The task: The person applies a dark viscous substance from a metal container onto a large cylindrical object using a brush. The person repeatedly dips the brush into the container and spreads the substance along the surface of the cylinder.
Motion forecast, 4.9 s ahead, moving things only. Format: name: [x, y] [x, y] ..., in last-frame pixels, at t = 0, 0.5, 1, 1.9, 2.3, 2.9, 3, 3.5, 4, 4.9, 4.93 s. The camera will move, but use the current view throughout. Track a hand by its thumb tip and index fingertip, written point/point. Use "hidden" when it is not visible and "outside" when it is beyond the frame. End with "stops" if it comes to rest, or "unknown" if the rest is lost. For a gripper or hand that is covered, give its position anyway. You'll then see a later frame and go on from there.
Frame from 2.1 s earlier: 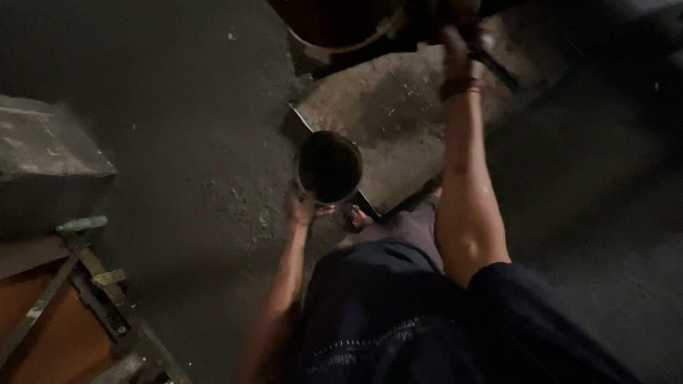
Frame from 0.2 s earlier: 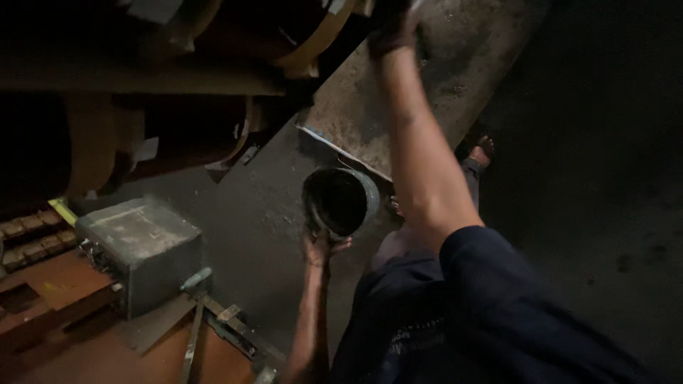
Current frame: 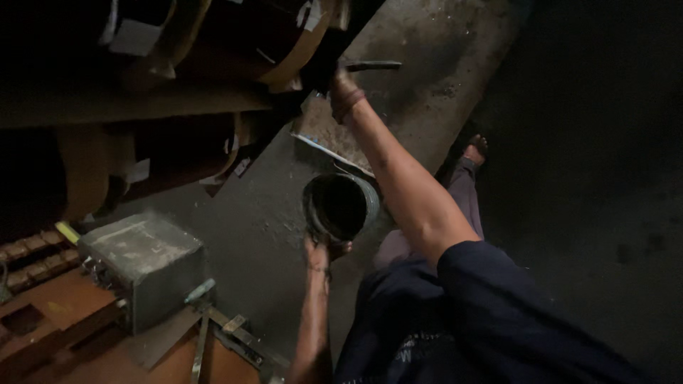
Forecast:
ribbed metal can: [341, 207] [351, 197] [364, 130] [356, 172] [367, 186] [374, 209] [376, 206] [399, 153] [425, 83] [419, 101] [418, 99]
black-handled paint brush: [354, 66] outside [369, 130] outside outside outside outside outside outside outside outside
left hand: [325, 228]/[324, 222] [338, 216]/[325, 210] [353, 154]/[330, 142] [350, 188]/[351, 182] [357, 211]/[356, 200] [349, 230]/[379, 204] [354, 225]/[383, 199] [392, 176]/[384, 176] [420, 115]/[401, 126] [420, 122]/[430, 112] [419, 124]/[438, 104]
right hand: [362, 13]/[332, 10] outside [367, 150]/[372, 133] outside outside outside outside outside outside outside outside

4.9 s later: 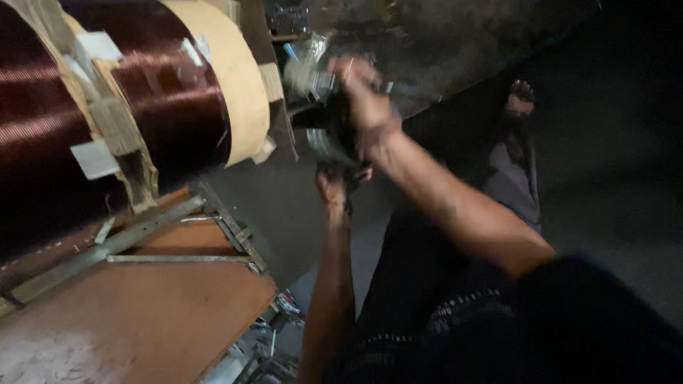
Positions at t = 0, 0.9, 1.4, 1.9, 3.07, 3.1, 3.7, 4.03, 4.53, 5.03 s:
ribbed metal can: [335, 133] [357, 149] [357, 153] [354, 149] [358, 153] [359, 149] [356, 131] [350, 160] [354, 168] [360, 173]
black-handled paint brush: [352, 83] [344, 51] [344, 75] [363, 64] [398, 97] [390, 113] [376, 39] [348, 35] [373, 14] outside
left hand: [321, 154]/[348, 143] [345, 173]/[342, 166] [345, 186]/[346, 185] [332, 175]/[332, 170] [346, 179]/[343, 177] [347, 175]/[345, 176] [345, 161]/[342, 153] [338, 184]/[347, 178] [347, 193]/[346, 184] [349, 202]/[348, 192]
right hand: [339, 54]/[335, 57] [308, 60]/[318, 59] [311, 84]/[322, 71] [337, 40]/[335, 37] [365, 118]/[361, 106] [367, 134]/[360, 120] [346, 41]/[351, 44] [327, 26]/[332, 25] [353, 14]/[351, 8] outside

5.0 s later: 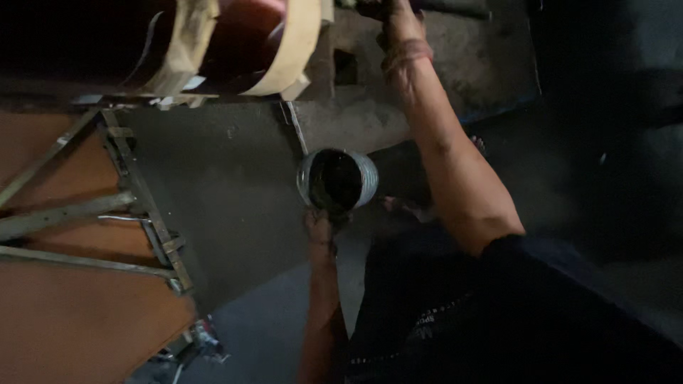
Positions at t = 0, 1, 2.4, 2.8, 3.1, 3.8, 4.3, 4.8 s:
ribbed metal can: [337, 181] [324, 193] [266, 134] [205, 130] [194, 107] [210, 31] outside outside
black-handled paint brush: [411, 5] [453, 12] [256, 129] [236, 124] [221, 104] [152, 33] [132, 45] [203, 73]
left hand: [322, 208]/[322, 199] [322, 214]/[322, 210] [261, 159]/[260, 148] [201, 145]/[185, 122] [184, 114]/[175, 86] [193, 29]/[198, 1] outside outside
right hand: outside outside/[437, 3] [256, 142]/[258, 129] [231, 136]/[238, 129] [211, 103]/[219, 98] [150, 29]/[148, 13] [130, 42]/[139, 41] [201, 82]/[212, 76]

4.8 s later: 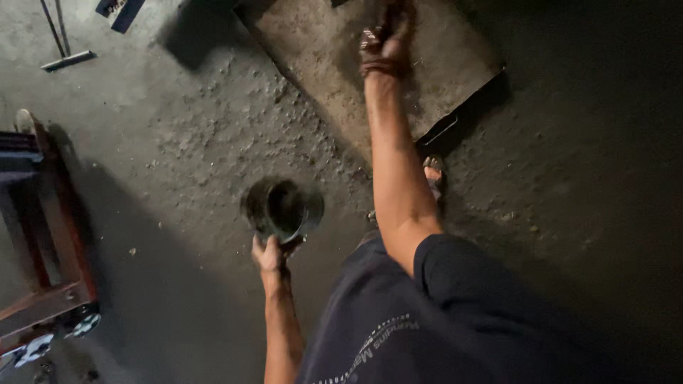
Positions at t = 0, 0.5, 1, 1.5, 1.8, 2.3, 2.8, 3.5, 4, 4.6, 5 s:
ribbed metal can: [283, 209] [277, 219] [286, 197] [262, 179] [248, 175] [267, 166] [277, 150] [289, 148] [293, 146] [288, 145] [296, 128]
black-handled paint brush: [388, 19] [413, 8] [362, 29] [401, 33] [426, 49] [424, 23] [420, 50] [365, 49] [398, 28] outside outside
left hand: [274, 237]/[265, 224] [272, 250]/[263, 238] [282, 227]/[275, 216] [252, 206]/[246, 191] [235, 203]/[229, 189] [251, 193]/[249, 178] [263, 175]/[258, 160] [276, 175]/[268, 162] [279, 169]/[264, 156] [277, 172]/[264, 158] [286, 156]/[275, 140]
right hand: outside outside [363, 2]/[365, 4] [378, 9]/[385, 13] [426, 5]/[425, 16] [456, 21]/[433, 13] [415, 38]/[421, 50] [360, 28]/[355, 15] [387, 14]/[386, 19] outside outside

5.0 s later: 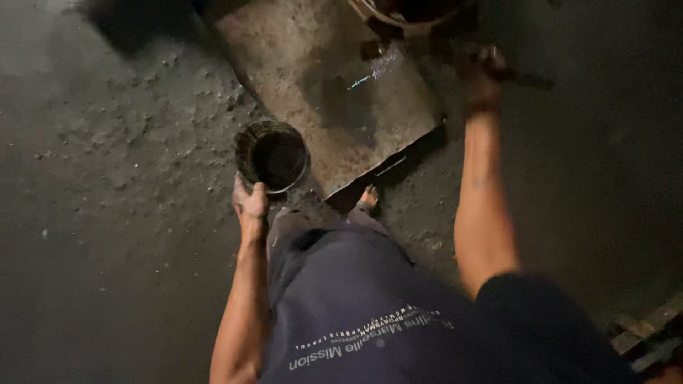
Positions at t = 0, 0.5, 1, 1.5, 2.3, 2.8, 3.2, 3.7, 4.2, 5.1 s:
ribbed metal can: [272, 156] [277, 140] [199, 101] [149, 49] outside outside outside outside outside outside
black-handled paint brush: [493, 70] [287, 150] [309, 103] [385, 114] [364, 53] outside [376, 43] outside [377, 6] outside
left hand: [258, 183]/[246, 164] [254, 160]/[237, 136] [172, 119]/[169, 97] [119, 57]/[126, 42] outside outside outside outside outside outside
right hand: [478, 53]/[472, 63] [281, 156]/[284, 143] [301, 92]/[310, 88] [390, 86]/[396, 93] [373, 18]/[385, 36] outside [378, 45]/[383, 40] outside outside outside

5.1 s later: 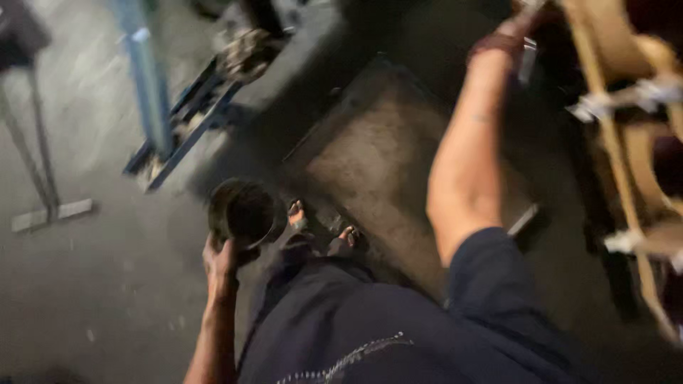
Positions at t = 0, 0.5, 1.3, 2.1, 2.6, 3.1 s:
ribbed metal can: [246, 212] [239, 212] [226, 147] [250, 146] [130, 169] [122, 102]
black-handled paint brush: [530, 37] [538, 43] [551, 53] [347, 137] [323, 38] hidden
left hand: [232, 240]/[222, 222] [223, 238]/[208, 227] [212, 168]/[201, 155] [242, 174]/[232, 165] [132, 186]/[114, 193] [122, 118]/[99, 122]

